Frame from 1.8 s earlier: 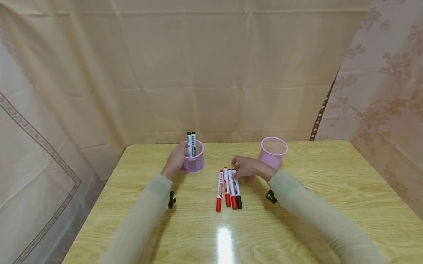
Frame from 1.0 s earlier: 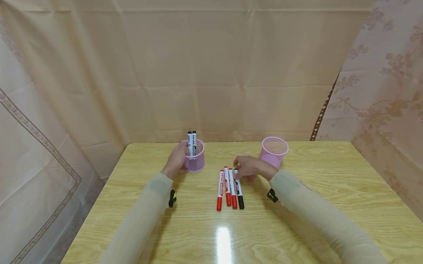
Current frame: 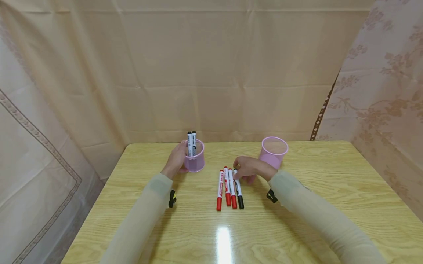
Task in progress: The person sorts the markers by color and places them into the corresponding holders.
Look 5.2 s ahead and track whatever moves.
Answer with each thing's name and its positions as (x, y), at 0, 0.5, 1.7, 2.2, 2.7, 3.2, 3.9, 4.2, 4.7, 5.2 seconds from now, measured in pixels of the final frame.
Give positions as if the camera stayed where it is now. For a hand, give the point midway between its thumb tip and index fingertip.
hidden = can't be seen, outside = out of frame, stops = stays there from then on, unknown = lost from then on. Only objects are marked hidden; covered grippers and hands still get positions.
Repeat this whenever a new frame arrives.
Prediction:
white marker with black cap: (239, 188) (241, 187) (247, 183) (244, 177) (237, 171) (228, 166) (214, 159) (209, 156) (201, 148) (196, 140)
right hand: (235, 173) (236, 173) (238, 173) (233, 166) (226, 160) (217, 155) (203, 147) (200, 143) (196, 135) (193, 127)

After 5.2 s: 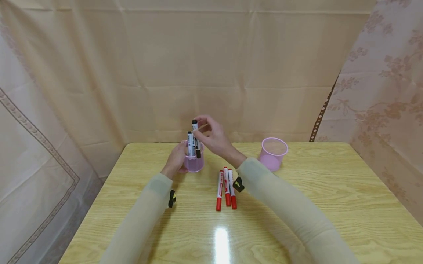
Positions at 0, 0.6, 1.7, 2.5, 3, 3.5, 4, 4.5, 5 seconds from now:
white marker with black cap: (197, 140) (195, 139) (191, 148) (191, 156) stops
right hand: (194, 127) (190, 129) (188, 143) (189, 152) stops

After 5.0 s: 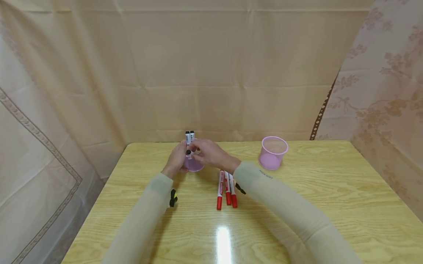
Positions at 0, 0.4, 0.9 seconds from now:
left hand: (188, 142) (188, 143) (182, 131)
right hand: (191, 154) (193, 154) (210, 149)

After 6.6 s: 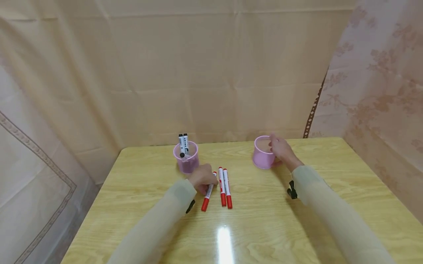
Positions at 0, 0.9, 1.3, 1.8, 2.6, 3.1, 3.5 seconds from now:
white marker with red cap: (209, 191) (209, 191) (209, 192) (206, 187) (221, 168) (229, 163) (237, 158)
left hand: (213, 182) (214, 182) (214, 182) (212, 179) (229, 157) (236, 153) (247, 148)

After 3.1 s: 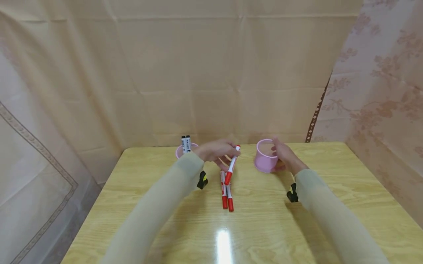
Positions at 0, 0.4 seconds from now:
white marker with red cap: (232, 165) (241, 160)
left hand: (239, 155) (250, 150)

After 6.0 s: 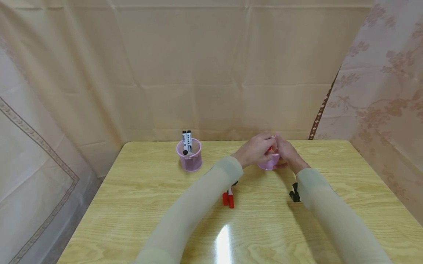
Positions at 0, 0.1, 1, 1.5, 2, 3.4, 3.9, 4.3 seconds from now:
white marker with red cap: (225, 193) (225, 193) (225, 193) (225, 193) (225, 193) (208, 184) stops
left hand: (273, 151) (272, 151) (269, 151) (266, 147) (253, 145) (218, 171) stops

